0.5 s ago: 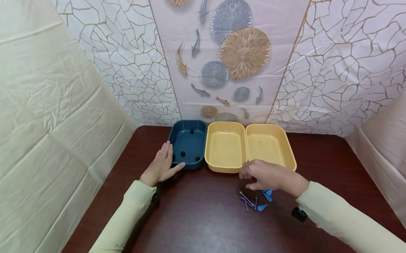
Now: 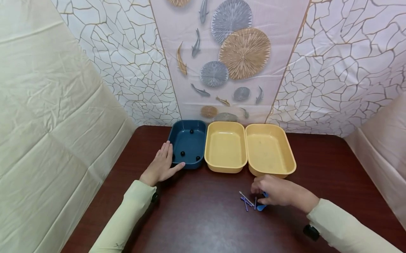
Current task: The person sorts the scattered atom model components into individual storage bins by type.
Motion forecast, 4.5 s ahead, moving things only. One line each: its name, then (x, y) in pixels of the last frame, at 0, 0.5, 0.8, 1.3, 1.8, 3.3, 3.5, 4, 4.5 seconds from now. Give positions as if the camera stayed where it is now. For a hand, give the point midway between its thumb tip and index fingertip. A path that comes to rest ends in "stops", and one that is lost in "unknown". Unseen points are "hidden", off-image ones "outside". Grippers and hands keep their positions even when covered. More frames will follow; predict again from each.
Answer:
short purple bond stick: (255, 203) (255, 203) (254, 205) (254, 204) (255, 196) (241, 155) (239, 154) (237, 160) (237, 160)
right hand: (258, 196) (259, 200) (261, 202) (262, 200) (262, 192) (248, 152) (246, 151) (244, 149) (247, 156)

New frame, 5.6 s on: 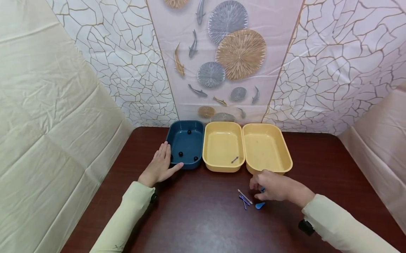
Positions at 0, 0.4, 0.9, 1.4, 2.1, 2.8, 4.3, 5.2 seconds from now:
long gray bond stick: (245, 196) (245, 196) (245, 194) (244, 193) (244, 183) (240, 169) hidden (236, 161)
right hand: (256, 192) (255, 199) (255, 200) (256, 196) (256, 185) (251, 171) (242, 156) (253, 184)

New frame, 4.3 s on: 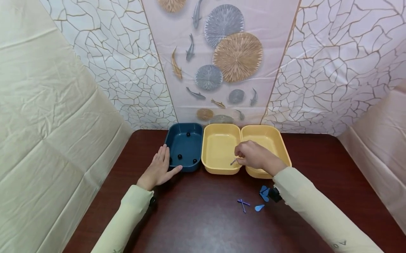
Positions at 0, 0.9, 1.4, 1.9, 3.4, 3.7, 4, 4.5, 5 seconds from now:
dark purple bond stick: (244, 202) (244, 202) (244, 202) (243, 201) (241, 175) (237, 165) (234, 158) (231, 154) (212, 165)
right hand: (241, 158) (252, 186) (253, 198) (252, 203) (249, 178) (245, 168) (243, 161) (239, 157) (237, 155)

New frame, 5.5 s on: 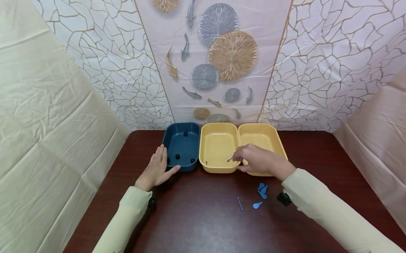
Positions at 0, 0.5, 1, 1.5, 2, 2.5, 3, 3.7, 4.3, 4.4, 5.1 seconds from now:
short purple bond stick: (240, 204) (240, 204) (240, 204) (240, 205) (239, 206) (238, 198) (238, 183) (238, 162) (234, 155) (234, 155) (229, 160)
right hand: (239, 164) (242, 182) (243, 198) (244, 200) (247, 201) (247, 193) (246, 179) (245, 159) (243, 153) (243, 152) (236, 148)

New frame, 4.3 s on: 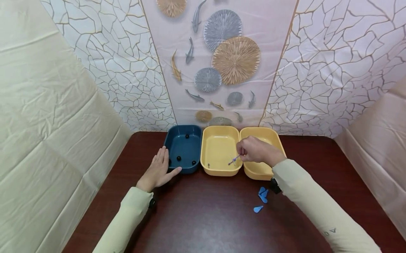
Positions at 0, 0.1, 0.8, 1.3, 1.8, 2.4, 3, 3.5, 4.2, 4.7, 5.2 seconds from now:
blue teardrop orbital piece: (264, 194) (264, 194) (264, 194) (264, 194) (264, 194) (264, 194) (264, 193) (265, 196) (271, 185) (273, 169) (268, 156)
right hand: (245, 156) (245, 155) (238, 151) (247, 154) (259, 167) (269, 186) (272, 194) (273, 196) (279, 185) (281, 171) (276, 158)

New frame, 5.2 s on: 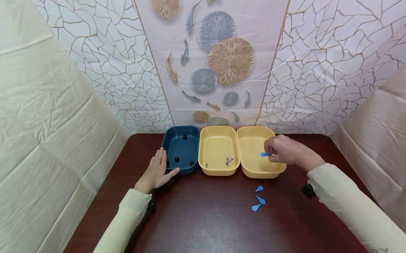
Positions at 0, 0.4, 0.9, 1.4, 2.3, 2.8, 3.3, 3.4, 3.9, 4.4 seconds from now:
blue teardrop orbital piece: (265, 155) (262, 149) (260, 150) (258, 160) stops
right hand: (272, 156) (269, 150) (267, 151) (266, 148) (266, 170) (263, 187) (263, 192) (262, 193) (264, 195) (266, 193)

